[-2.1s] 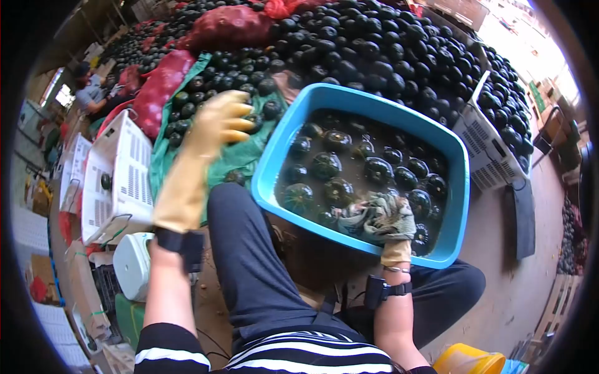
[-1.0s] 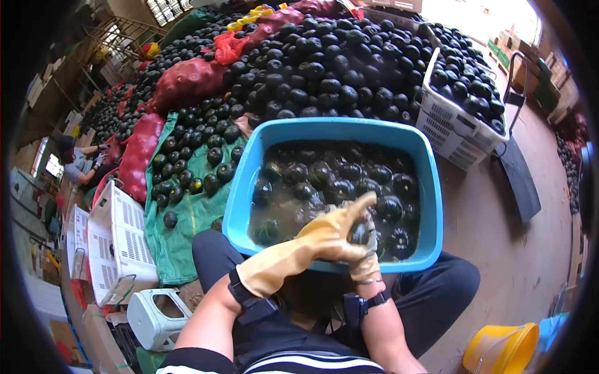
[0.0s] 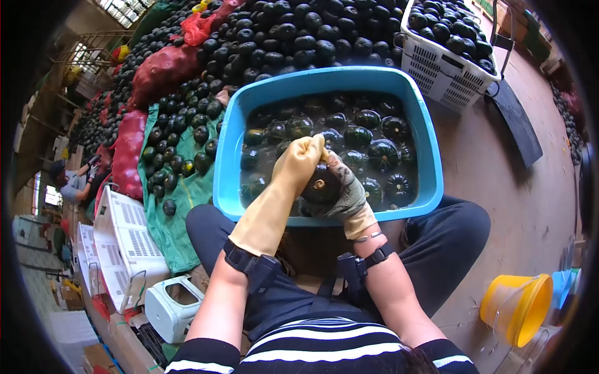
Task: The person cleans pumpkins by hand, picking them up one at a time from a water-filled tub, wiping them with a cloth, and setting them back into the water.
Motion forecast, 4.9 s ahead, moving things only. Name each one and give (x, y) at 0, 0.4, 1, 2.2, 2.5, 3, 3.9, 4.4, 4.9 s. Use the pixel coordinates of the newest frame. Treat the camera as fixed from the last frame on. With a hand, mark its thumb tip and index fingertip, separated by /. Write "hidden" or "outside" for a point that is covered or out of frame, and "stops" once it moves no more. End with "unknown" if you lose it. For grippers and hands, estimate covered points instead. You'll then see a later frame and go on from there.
grey-green cloth: (346, 190) (357, 173) (341, 182) (339, 181) (332, 174) (339, 185) (354, 191) (336, 180) (339, 185)
dark green pumpkin: (320, 185) (334, 173) (287, 194) hidden hidden hidden hidden hidden hidden
dark green pumpkin: hidden hidden (235, 192) (284, 163) (306, 173) (311, 195) (331, 182) (310, 171) (188, 98)
left hand: (320, 138)/(326, 157) (346, 173)/(327, 152) (285, 188)/(298, 176) (287, 148)/(290, 150) (312, 157)/(317, 159) (320, 197)/(318, 165) (324, 140)/(339, 147) (316, 162)/(310, 149) (216, 116)/(224, 117)
right hand: (309, 193)/(319, 157) (353, 156)/(343, 157) (336, 158)/(337, 169) (347, 155)/(346, 164) (317, 164)/(325, 147) (310, 183)/(316, 168) (343, 155)/(330, 155) (316, 167)/(322, 158) (339, 156)/(334, 166)

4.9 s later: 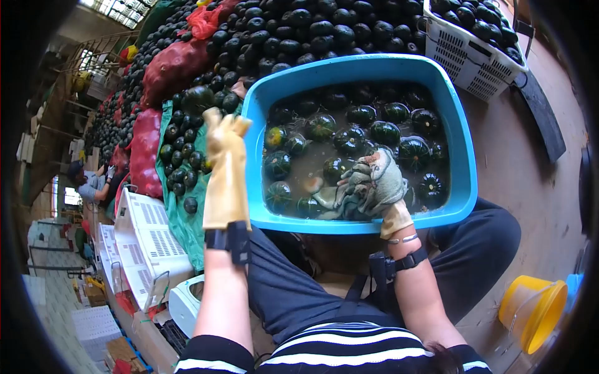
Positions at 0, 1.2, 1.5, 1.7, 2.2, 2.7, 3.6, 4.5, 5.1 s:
grey-green cloth: (370, 187) (379, 186) (376, 187) (364, 192) (370, 182) (380, 200) (375, 189) (389, 186) (355, 193)
dark green pumpkin: hidden (348, 179) (348, 193) (339, 193) (343, 190) (351, 197) (343, 195) (360, 173) (106, 258)
left hand: (231, 117)/(240, 116) (364, 187)/(348, 155) (363, 206)/(357, 172) (334, 168)/(343, 162) (330, 158)/(345, 165) (351, 132)/(363, 156) (334, 155)/(354, 166) (367, 176)/(347, 156) (135, 166)/(137, 151)
right hand: (369, 155)/(364, 167) (357, 171)/(361, 166) (354, 169)/(354, 173) (352, 179)/(356, 172) (347, 172)/(347, 169) (350, 189)/(344, 154) (350, 174)/(351, 170) (362, 178)/(368, 170) (350, 166)/(346, 178)

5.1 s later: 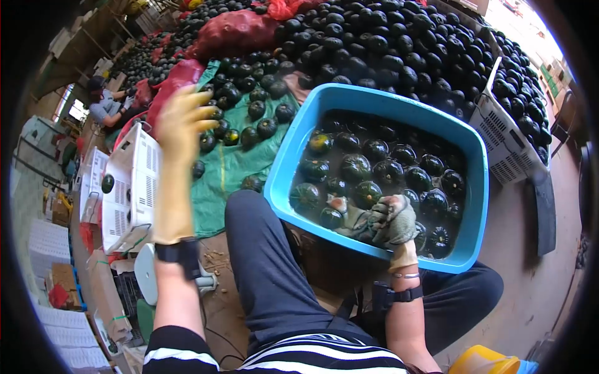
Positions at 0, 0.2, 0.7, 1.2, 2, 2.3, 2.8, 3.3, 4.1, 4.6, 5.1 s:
grey-green cloth: (386, 221) (391, 220) (394, 207) (408, 215) (394, 217) (407, 231) (408, 219) (407, 213) (396, 219) (395, 211) (386, 217)
green pumpkin with yellow patch: (320, 142) (329, 144) (355, 151) (399, 193) (378, 207) (395, 213) (391, 203) (381, 210) hidden hidden hidden
dark green pumpkin: hidden hidden hidden (321, 167) (321, 167) (321, 167) (321, 167) (321, 167) (321, 167) (339, 165) (379, 201)
left hand: (192, 101)/(199, 87) (332, 152)/(332, 129) (356, 140)/(357, 140) (405, 197)/(400, 181) (382, 183)/(385, 191) (406, 173)/(414, 185) (396, 181)/(398, 183) (378, 184)/(395, 199) (326, 163)/(323, 138) (343, 155)/(349, 154) (389, 220)/(396, 174)
right hand: (390, 196)/(383, 205) (400, 194)/(390, 201) (394, 186)/(396, 184) (403, 191)/(400, 191) (390, 195)/(388, 191) (402, 200)/(398, 185) (406, 192)/(403, 194) (400, 192)/(398, 189) (399, 197)/(395, 192) (398, 183)/(392, 186) (366, 219)/(381, 193)

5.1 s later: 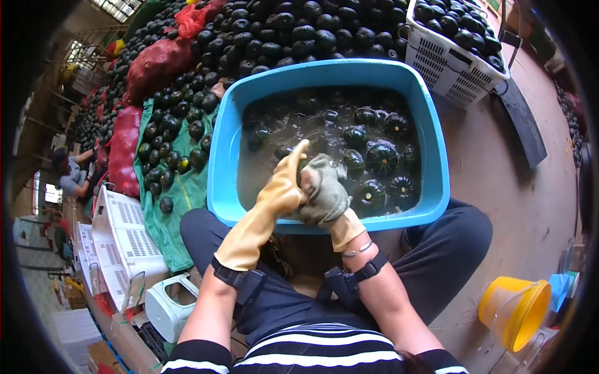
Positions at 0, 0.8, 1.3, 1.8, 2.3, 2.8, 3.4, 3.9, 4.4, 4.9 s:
grey-green cloth: (324, 190) (332, 192) (367, 180) (329, 187) (336, 181) (341, 185) (344, 188) (330, 198) (346, 188) (341, 191)
dark green pumpkin: (305, 178) (306, 194) (333, 172) (263, 165) hidden hidden hidden hidden hidden hidden
dark green pumpkin: hidden hidden hidden hidden (291, 174) (318, 170) (308, 176) (303, 187) (313, 200) (311, 203)
left hand: (317, 194)/(310, 144) (305, 158)/(314, 159) (338, 179)/(318, 154) (257, 157)/(268, 152) (299, 152)/(292, 141) (331, 184)/(324, 137) (330, 194)/(307, 160) (301, 166)/(300, 155) (318, 171)/(322, 164) (324, 211)/(320, 179)
right hand: (304, 199)/(308, 168) (305, 201)/(301, 185) (349, 159)/(344, 163) (339, 154)/(335, 162) (346, 150)/(339, 153) (315, 182)/(322, 162) (312, 193)/(319, 166) (308, 189)/(312, 176) (318, 186)/(320, 176) (314, 192)/(312, 179)

